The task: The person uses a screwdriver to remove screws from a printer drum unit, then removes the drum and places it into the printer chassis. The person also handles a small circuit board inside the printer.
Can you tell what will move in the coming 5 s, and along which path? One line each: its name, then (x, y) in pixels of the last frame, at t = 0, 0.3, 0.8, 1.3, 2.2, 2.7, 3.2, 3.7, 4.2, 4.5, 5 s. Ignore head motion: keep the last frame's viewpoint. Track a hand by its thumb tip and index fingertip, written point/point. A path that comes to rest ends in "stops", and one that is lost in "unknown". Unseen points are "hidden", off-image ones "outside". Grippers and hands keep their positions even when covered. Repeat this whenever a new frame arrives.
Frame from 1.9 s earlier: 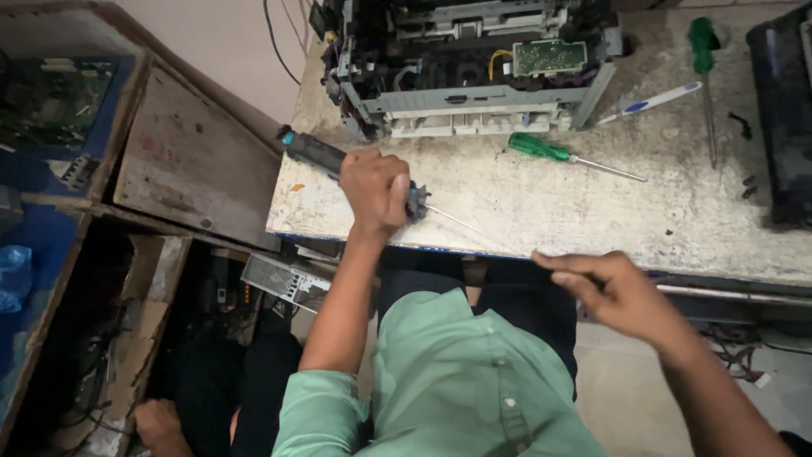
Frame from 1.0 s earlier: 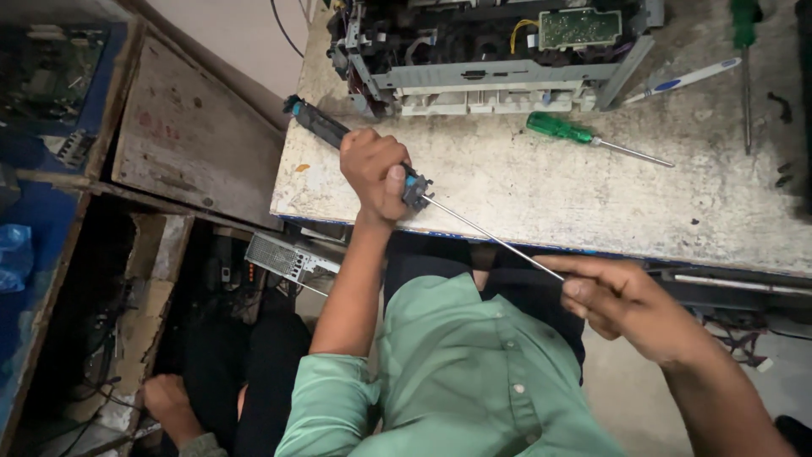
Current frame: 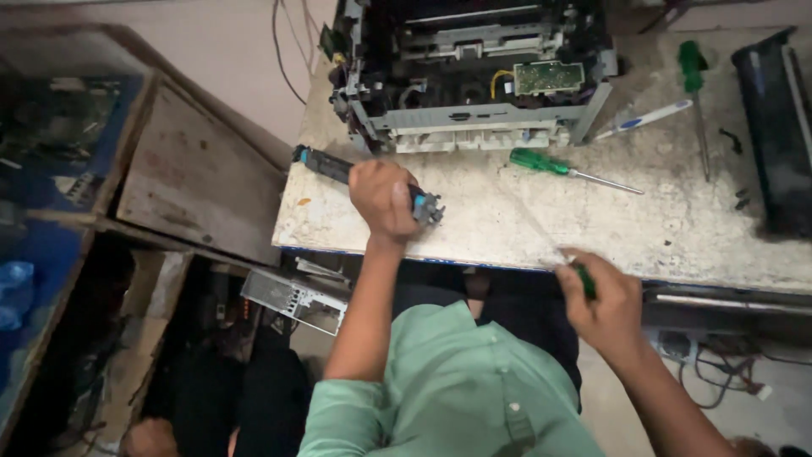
drum unit with blue roller: (368, 183) (391, 191) (388, 195) (390, 210) (398, 213) stops
long green-handled screwdriver: (548, 239) (568, 199) (598, 109) (553, 130) (594, 195) (571, 148) (566, 161) (545, 199) (576, 147) (591, 152) (541, 153)
left hand: (408, 181)/(411, 186) (468, 201)/(456, 198) (477, 248)/(458, 210) (482, 266)/(460, 228) (499, 257)/(471, 223) (497, 256)/(468, 225) (490, 260)/(468, 224) stops
right hand: (559, 265)/(565, 247) (590, 244)/(601, 233) (672, 64)/(655, 53) (658, 42)/(613, 28) (701, 154)/(729, 90) (641, 46)/(639, 21) (662, 113)/(645, 56) (656, 180)/(588, 159) (654, 55)/(645, 13) (681, 64)/(675, 24) (606, 77)/(634, 16)

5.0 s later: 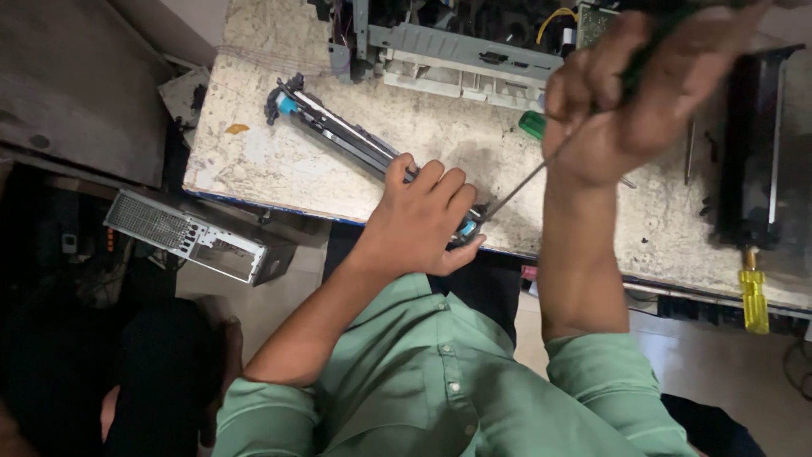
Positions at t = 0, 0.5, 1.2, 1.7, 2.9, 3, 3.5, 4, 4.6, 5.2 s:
long green-handled screwdriver: (577, 131) (625, 160) (607, 143) (599, 202) (546, 262) (573, 288) (565, 276) (534, 269) (569, 278) (559, 233)
right hand: (695, 61)/outside (762, 115)/(796, 46) (738, 101)/(755, 32) (711, 199)/(781, 129) (580, 292)/(566, 271) (618, 332)/(614, 318) (546, 298)/(572, 298) (519, 315)/(533, 285) (567, 305)/(592, 309) (575, 262)/(571, 232)

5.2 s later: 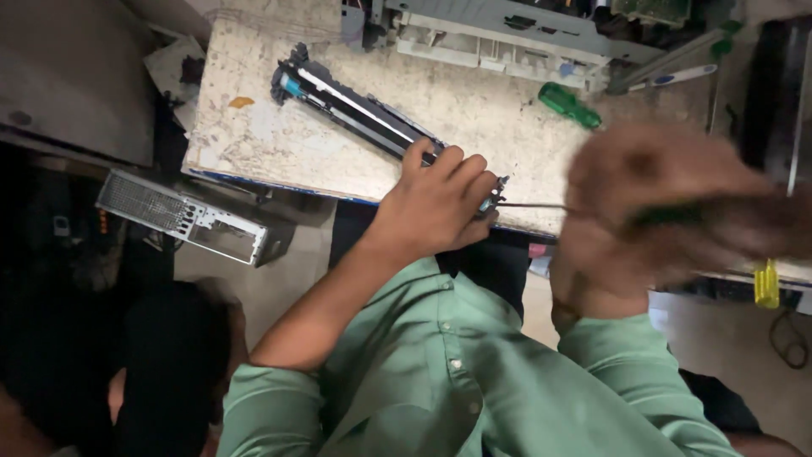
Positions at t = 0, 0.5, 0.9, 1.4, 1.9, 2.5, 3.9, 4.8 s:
long green-handled screwdriver: (596, 209) (609, 192) (636, 247) (629, 242) (657, 205) (622, 199) (601, 200) (639, 200)
right hand: (613, 239)/(611, 208) (648, 226)/(657, 198) (705, 286)/(776, 291) (690, 278)/(684, 231) (779, 235)/(741, 198) (744, 230)/(693, 161) (644, 218)/(585, 203) (687, 230)/(644, 201)

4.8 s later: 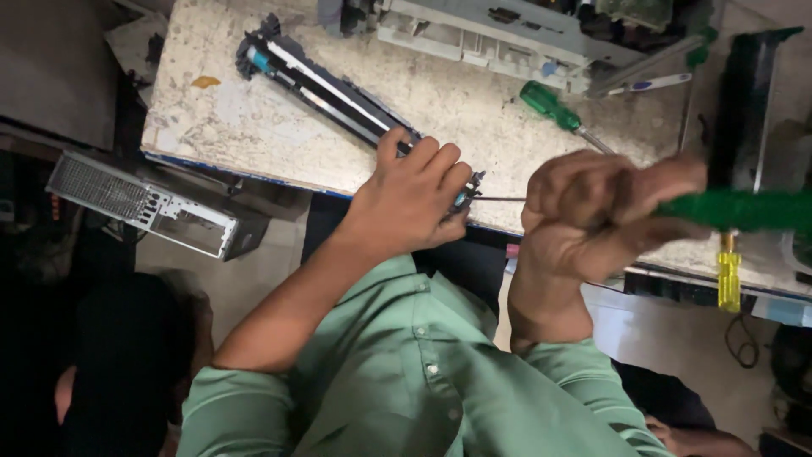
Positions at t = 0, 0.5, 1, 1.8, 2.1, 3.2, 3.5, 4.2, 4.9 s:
drum unit with blue roller: (359, 124) (361, 125) (360, 125) (361, 126) (360, 126) (365, 125) (370, 119) (383, 114) (388, 119)
long green-handled screwdriver: (615, 204) (543, 97) (640, 238) (607, 194) (604, 247) (535, 110) (525, 97) (551, 103) (554, 124)
left hand: (460, 217)/(456, 178) (462, 214)/(456, 177) (456, 218)/(452, 178) (459, 217)/(451, 179) (457, 218)/(450, 179) (453, 215)/(454, 165) (462, 196)/(474, 123) (469, 177)/(484, 107) (473, 179)/(475, 119)
right hand: (661, 236)/(620, 206) (600, 108)/(542, 102) (705, 281)/(659, 232) (656, 186)/(621, 152) (638, 274)/(601, 245) (515, 98)/(499, 86) (476, 94)/(477, 55) (510, 101)/(494, 66) (497, 176)/(512, 132)

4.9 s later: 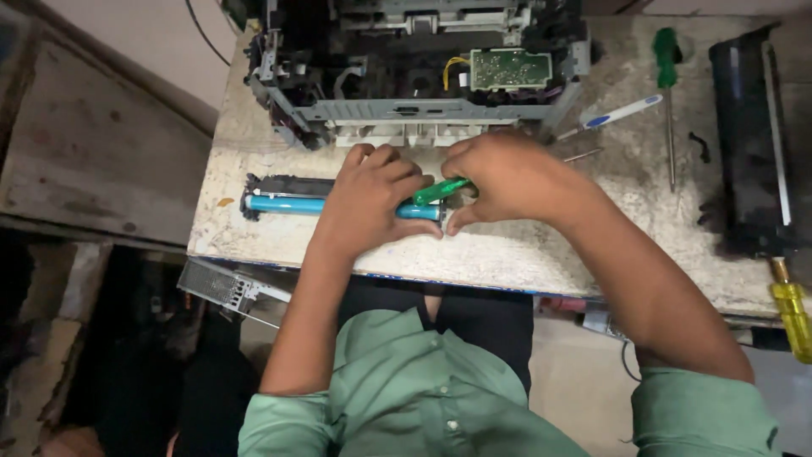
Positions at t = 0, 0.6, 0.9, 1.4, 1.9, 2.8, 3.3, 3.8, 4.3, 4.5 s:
drum unit with blue roller: (345, 203) (340, 199) (335, 188) (355, 173) (363, 176) (412, 199) (419, 197) (459, 210) (493, 225) (470, 218)
long green-handled screwdriver: (501, 176) (510, 175) (507, 155) (498, 157) (509, 162) (500, 162) (501, 159) (526, 155) (532, 149) (534, 147)
left hand: (435, 240)/(426, 188) (429, 226)/(417, 188) (428, 210)/(413, 185) (413, 206)/(415, 172) (249, 171)/(237, 153) (349, 222)/(330, 173) (384, 243)/(348, 195) (437, 279)/(391, 227) (475, 297)/(439, 242) (444, 283)/(411, 228)
right hand: (457, 233)/(464, 191) (479, 200)/(466, 191) (480, 178)/(469, 168) (442, 211)/(443, 169) (457, 202)/(452, 166) (458, 205)/(450, 186) (465, 191)/(453, 176) (501, 192)/(476, 172) (512, 194)/(488, 179) (506, 196)/(490, 173)

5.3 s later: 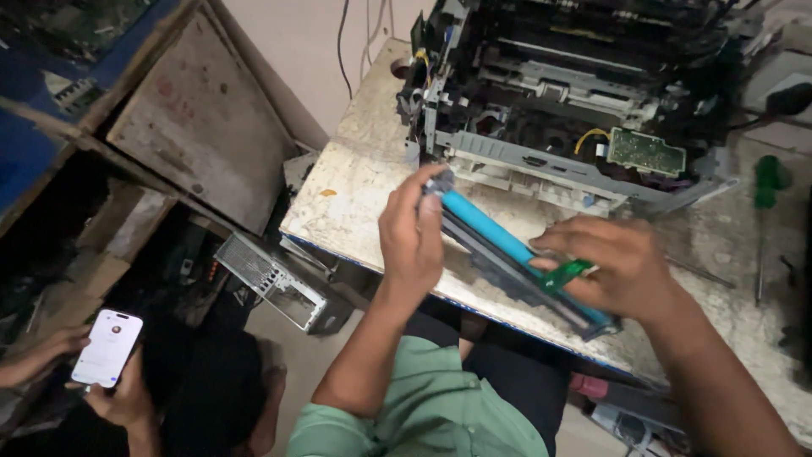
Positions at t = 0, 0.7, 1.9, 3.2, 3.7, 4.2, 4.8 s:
drum unit with blue roller: (518, 258) (494, 219) (646, 235) (747, 137) (737, 134) (722, 135) (717, 135)
long green-handled screwdriver: (609, 249) (577, 275) stops
left hand: (429, 197)/(438, 168) (371, 180)/(385, 156) (469, 114)/(469, 92) unknown
right hand: (540, 261)/(542, 241) (521, 260)/(521, 224) (601, 241)/(602, 212) (731, 181)/(700, 142) (726, 174)/(731, 126) (713, 174)/(716, 133) (708, 171)/(708, 136)

